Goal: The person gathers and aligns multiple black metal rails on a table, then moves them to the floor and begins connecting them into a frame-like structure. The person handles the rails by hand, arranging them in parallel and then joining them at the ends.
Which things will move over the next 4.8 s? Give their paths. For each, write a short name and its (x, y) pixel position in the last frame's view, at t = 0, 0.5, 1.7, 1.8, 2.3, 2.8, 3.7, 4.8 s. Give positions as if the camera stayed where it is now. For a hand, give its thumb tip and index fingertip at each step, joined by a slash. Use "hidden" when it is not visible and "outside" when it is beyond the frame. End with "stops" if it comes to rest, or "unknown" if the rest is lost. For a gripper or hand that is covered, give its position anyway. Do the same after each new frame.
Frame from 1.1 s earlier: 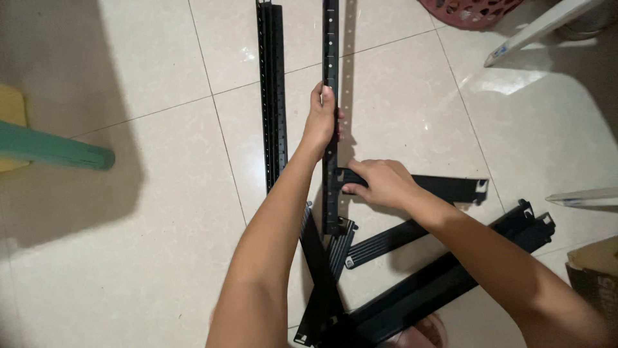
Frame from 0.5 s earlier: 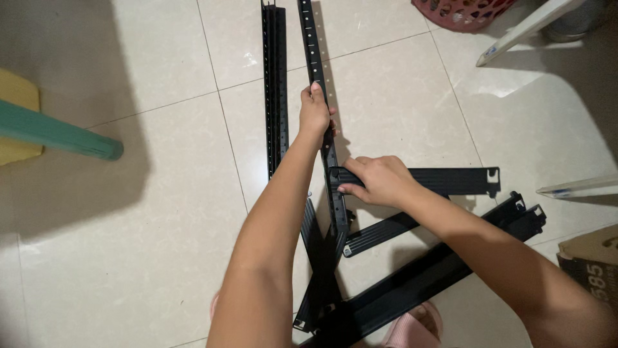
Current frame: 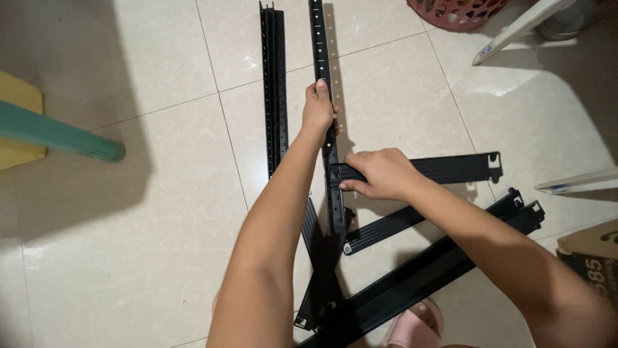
long black perforated rail: (325, 108) (325, 105) (334, 104) stops
left hand: (321, 80)/(323, 86) (321, 79)/(322, 84) (331, 70)/(326, 72) (331, 70)/(326, 72) (333, 65)/(325, 65) (336, 69)/(332, 72) (334, 70)/(334, 73) (334, 69)/(330, 68)
right hand: (342, 188)/(356, 168) (342, 186)/(362, 170) (342, 186)/(360, 168) (341, 186)/(359, 168) (340, 184)/(353, 166) (338, 187)/(357, 163) (342, 190)/(362, 169) (341, 210)/(355, 170)

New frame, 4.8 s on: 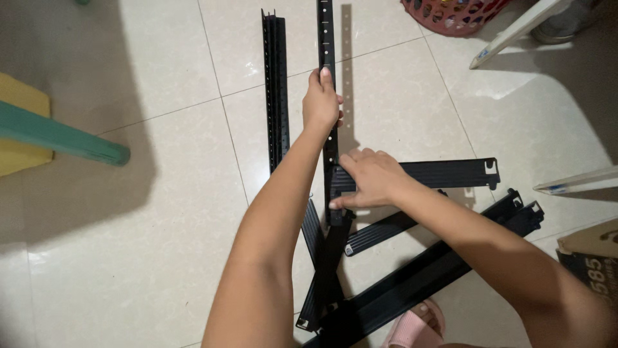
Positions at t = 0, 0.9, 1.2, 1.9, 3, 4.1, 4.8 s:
long black perforated rail: (329, 102) (325, 96) (317, 98) (284, 84) (284, 84) (269, 100) (285, 113)
short black ribbed crossbar: (415, 176) (394, 161) (386, 163) (354, 132) (338, 142) (341, 154) (356, 166)
long black perforated rail: (282, 128) (282, 128) (282, 128) (270, 116) (366, 94) (394, 100) (412, 121)
left hand: (326, 70)/(323, 70) (327, 125)/(322, 107) (319, 122)/(309, 109) (270, 167)/(267, 152) (361, 137)/(359, 127) (294, 173)/(288, 156) (290, 187)/(283, 178)
right hand: (336, 208)/(350, 168) (379, 178)/(367, 155) (370, 178)/(356, 155) (336, 150)/(324, 128) (395, 141)/(394, 126) (409, 140)/(414, 118) (314, 187)/(299, 166)

